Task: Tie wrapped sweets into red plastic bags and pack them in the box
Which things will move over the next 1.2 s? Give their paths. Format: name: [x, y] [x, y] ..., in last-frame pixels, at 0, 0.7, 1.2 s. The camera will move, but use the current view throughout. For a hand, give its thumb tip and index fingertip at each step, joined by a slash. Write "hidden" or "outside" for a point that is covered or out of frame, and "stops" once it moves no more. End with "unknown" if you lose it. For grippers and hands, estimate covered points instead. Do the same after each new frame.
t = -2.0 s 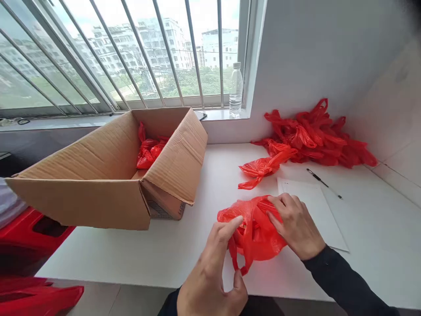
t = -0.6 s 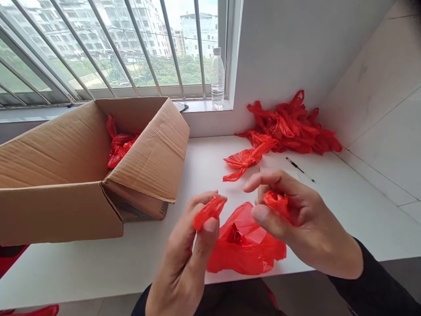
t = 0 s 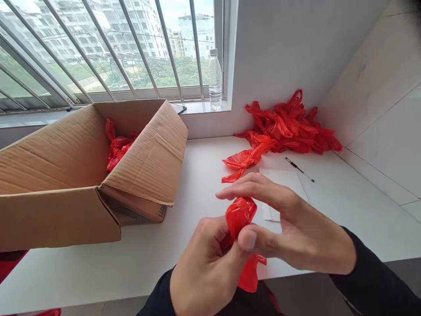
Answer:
red plastic bag of sweets: [243, 241] [225, 235] [233, 243]
left hand: [259, 232]/[257, 266] [221, 201]/[232, 207] [216, 223]/[233, 211]
right hand: [233, 234]/[220, 209] [238, 217]/[248, 223] [231, 204]/[220, 207]

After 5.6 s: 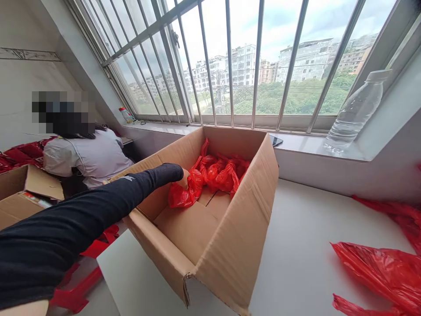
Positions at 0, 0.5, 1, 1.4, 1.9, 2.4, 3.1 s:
red plastic bag of sweets: [382, 272] [382, 272] [382, 272] [382, 272] outside outside outside

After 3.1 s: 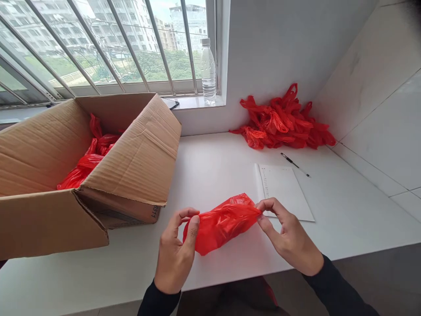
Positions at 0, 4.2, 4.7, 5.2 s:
red plastic bag of sweets: [222, 224] [210, 266] [227, 247] [233, 218]
left hand: [201, 221]/[201, 216] [188, 290]/[196, 261] [198, 252]/[201, 216] [237, 230]/[231, 217]

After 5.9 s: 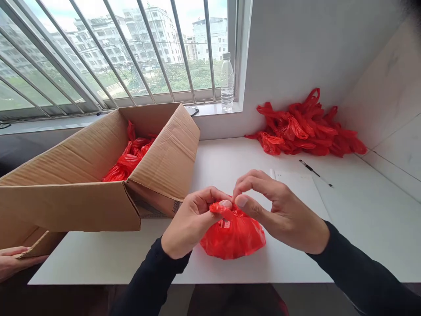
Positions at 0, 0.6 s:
left hand: [236, 207]/[231, 209] [219, 211]/[232, 216]
right hand: [235, 202]/[232, 206] [229, 205]/[220, 210]

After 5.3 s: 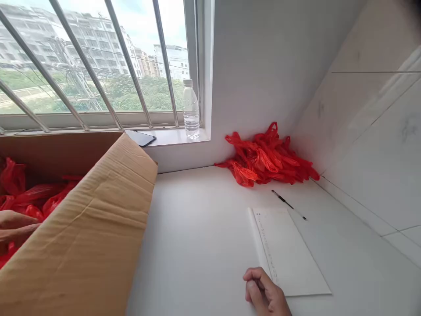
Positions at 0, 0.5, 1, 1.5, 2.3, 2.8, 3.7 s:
red plastic bag of sweets: [244, 174] [244, 174] [235, 213] outside [222, 293] stops
right hand: [248, 280]/[242, 285] [243, 200]/[242, 193] [228, 252]/[224, 235] outside unknown

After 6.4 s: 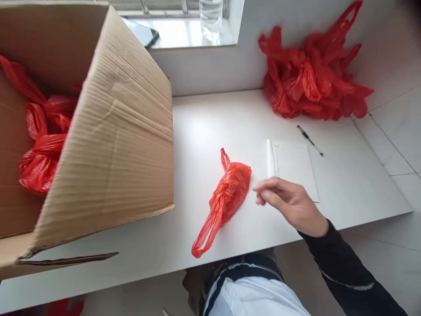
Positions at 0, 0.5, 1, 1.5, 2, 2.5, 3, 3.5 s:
red plastic bag of sweets: [230, 192] [230, 192] [234, 184] [228, 198] [233, 199] [231, 197] [237, 184] [240, 183]
right hand: [265, 198]/[256, 197] [287, 247]/[265, 252] [287, 214]/[280, 215] [252, 182]/[250, 184] [244, 189]/[246, 190] [274, 168]/[271, 171] [285, 161]/[280, 166] [273, 202]/[262, 203]

